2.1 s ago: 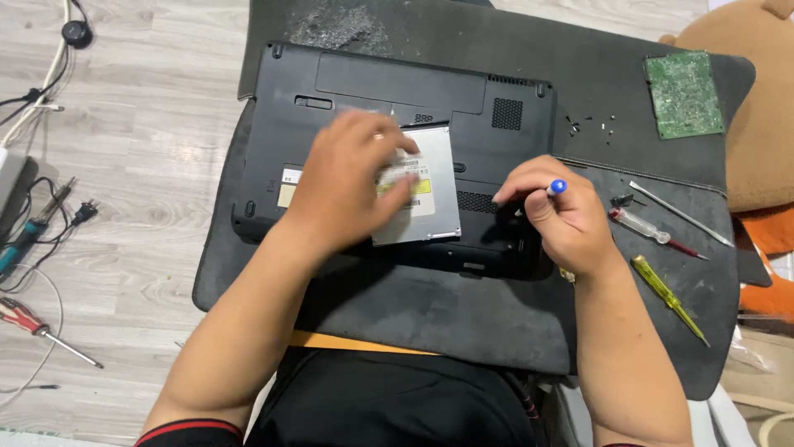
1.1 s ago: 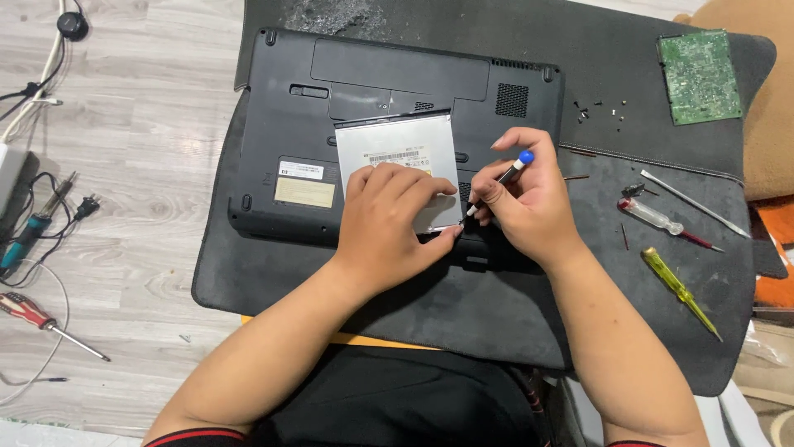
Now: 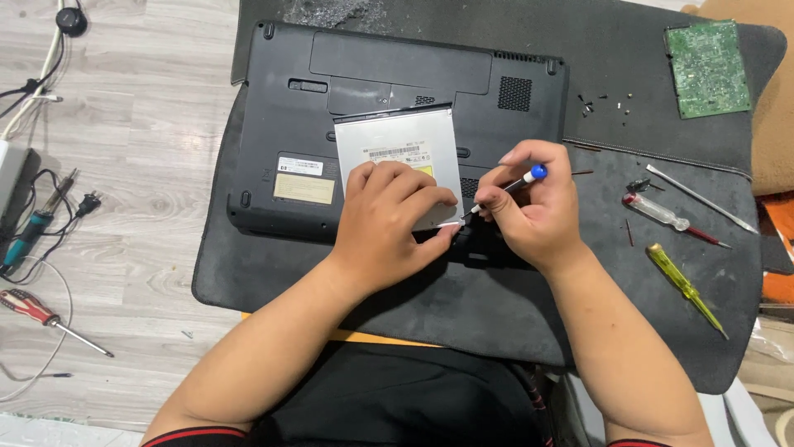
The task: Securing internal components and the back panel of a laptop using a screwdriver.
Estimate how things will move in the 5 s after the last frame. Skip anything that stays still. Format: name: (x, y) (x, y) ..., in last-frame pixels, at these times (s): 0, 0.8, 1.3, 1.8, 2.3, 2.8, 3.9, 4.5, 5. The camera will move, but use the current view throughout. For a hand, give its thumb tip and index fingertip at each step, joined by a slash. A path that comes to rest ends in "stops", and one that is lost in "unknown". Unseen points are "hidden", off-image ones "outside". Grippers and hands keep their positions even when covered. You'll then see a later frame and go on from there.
blue-capped precision screwdriver: (506, 191) (501, 207) (502, 208) (499, 208) (496, 211) (470, 222) (476, 206) (471, 207) (479, 198)
left hand: (447, 223)/(449, 203) (451, 221)/(448, 214) (453, 221)/(448, 222) (451, 220)/(450, 223) (454, 221)/(450, 223) (453, 221)/(450, 222) (476, 223)/(475, 213) (464, 210)/(480, 215) (469, 211)/(479, 201)
right hand: (478, 191)/(512, 163) (467, 208)/(500, 189) (465, 208)/(497, 190) (460, 207)/(492, 189) (460, 209)/(485, 193) (459, 223)/(460, 211) (490, 232)/(458, 189) (493, 208)/(459, 191) (493, 208)/(486, 177)

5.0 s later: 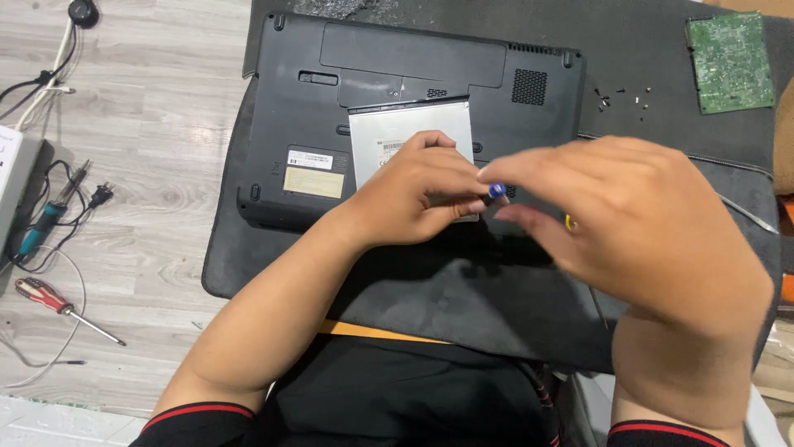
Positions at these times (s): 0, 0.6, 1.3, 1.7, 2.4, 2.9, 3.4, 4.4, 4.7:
left hand: (480, 208)/(491, 198) (449, 203)/(493, 205) (491, 219)/(491, 198) (458, 198)/(478, 207) (494, 232)/(499, 198) (482, 218)/(489, 207) (483, 205)/(485, 213) (478, 206)/(498, 200) (482, 206)/(487, 198)
right hand: (506, 205)/(500, 174) (515, 199)/(508, 189) (467, 209)/(546, 203) (526, 190)/(499, 190) (481, 194)/(552, 208) (497, 182)/(520, 188) (529, 181)/(509, 188) (531, 177)/(508, 189) (452, 231)/(513, 173)

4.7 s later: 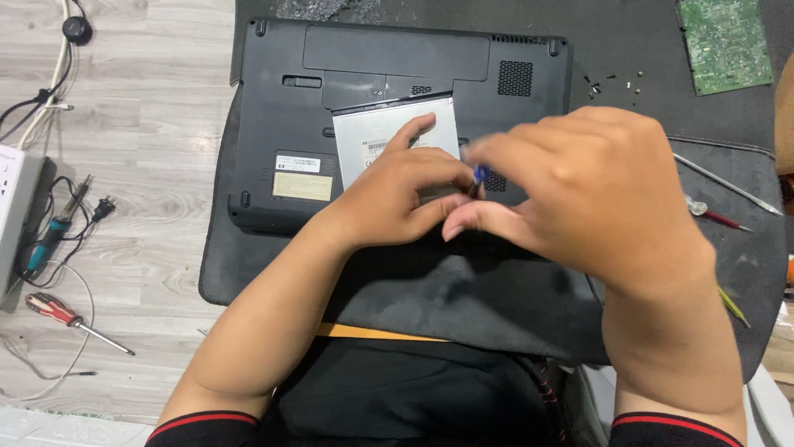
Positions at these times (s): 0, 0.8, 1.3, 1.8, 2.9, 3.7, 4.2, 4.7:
left hand: (467, 201)/(473, 193) (467, 209)/(469, 207) (470, 207)/(478, 206) (467, 196)/(477, 197) (478, 232)/(480, 195) (465, 203)/(484, 193) (469, 206)/(474, 210) (460, 204)/(469, 197)
right hand: (435, 228)/(494, 166) (483, 189)/(495, 179) (507, 170)/(488, 178) (508, 184)/(486, 191) (457, 191)/(526, 185) (514, 171)/(497, 174) (513, 171)/(446, 161) (518, 164)/(460, 157)

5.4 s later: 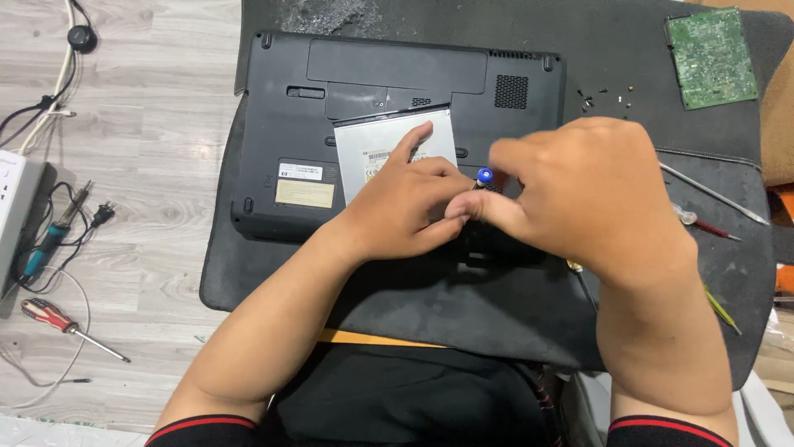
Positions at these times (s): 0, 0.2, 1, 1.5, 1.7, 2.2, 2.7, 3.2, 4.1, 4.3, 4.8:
blue-capped precision screwdriver: (481, 181) (474, 198) (480, 189) (472, 200) (472, 196) (475, 190) (474, 192) (475, 198) (477, 207) (478, 201) (481, 186)
left hand: (460, 216)/(475, 205) (465, 216)/(475, 210) (463, 217)/(473, 211) (468, 216)/(482, 210) (471, 215)/(473, 209) (409, 161)/(439, 140) (421, 157)/(430, 151) (475, 222)/(471, 209) (471, 219)/(480, 197) (486, 220)/(469, 203) (481, 198)/(490, 191)
right hand: (450, 205)/(535, 192) (528, 176)/(485, 186) (506, 185)/(488, 184) (518, 181)/(474, 187) (501, 182)/(473, 184) (486, 177)/(474, 174) (496, 170)/(481, 175) (426, 204)/(510, 209) (451, 176)/(535, 203) (450, 162)/(523, 199) (523, 166)/(493, 177)

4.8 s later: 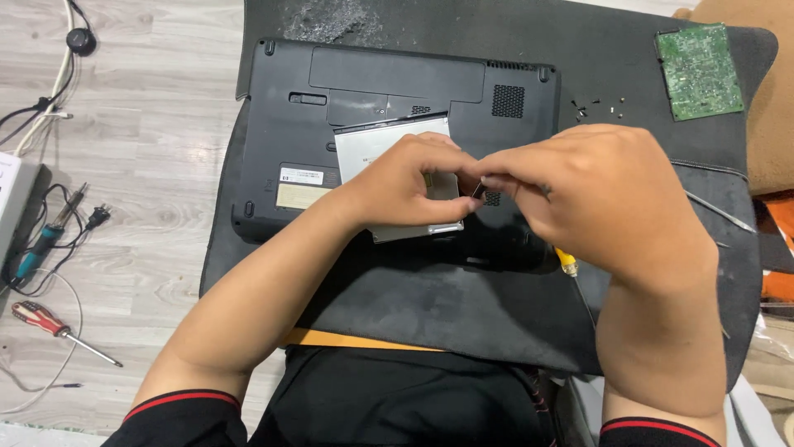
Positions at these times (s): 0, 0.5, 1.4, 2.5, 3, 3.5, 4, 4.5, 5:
right hand: (520, 171)/(491, 181) (517, 177)/(495, 184) (515, 194)/(492, 190) (500, 189)/(492, 159) (502, 169)/(495, 166) (500, 172)/(488, 170) stops

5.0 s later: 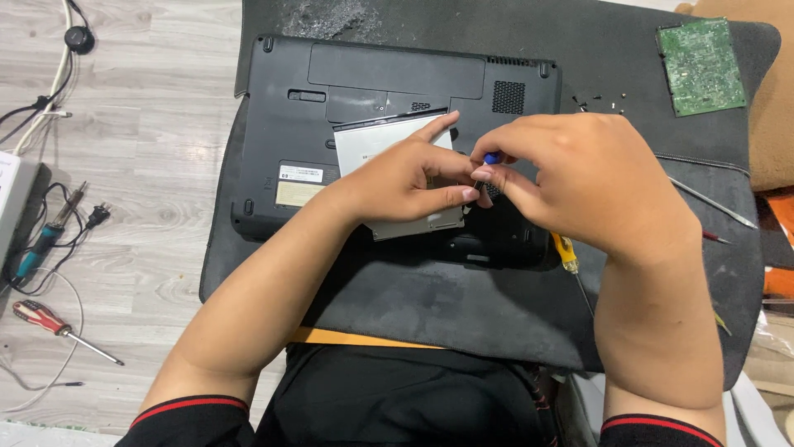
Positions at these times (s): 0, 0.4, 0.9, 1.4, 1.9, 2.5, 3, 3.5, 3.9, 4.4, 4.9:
blue-capped precision screwdriver: (483, 178) (482, 177) (482, 177) (482, 178) (481, 179) (482, 180) (481, 180) (480, 181) (479, 180) (479, 183) (533, 196)
left hand: (477, 192)/(484, 200) (476, 191)/(480, 202) (475, 191)/(481, 200) (477, 192)/(479, 204) (474, 190)/(483, 202) (474, 192)/(482, 202) (475, 194)/(466, 206) (475, 194)/(469, 206) (474, 193)/(485, 184) (424, 187)/(466, 185) (436, 238)/(440, 208)
right hand: (496, 165)/(488, 165) (493, 163)/(490, 163) (495, 163)/(491, 166) (496, 165)/(493, 168) (490, 165)/(490, 168) (491, 166)/(491, 169) (491, 166)/(491, 172) (491, 168)/(491, 171) (491, 163)/(493, 165) (499, 167)/(501, 169) (562, 183)/(564, 183)

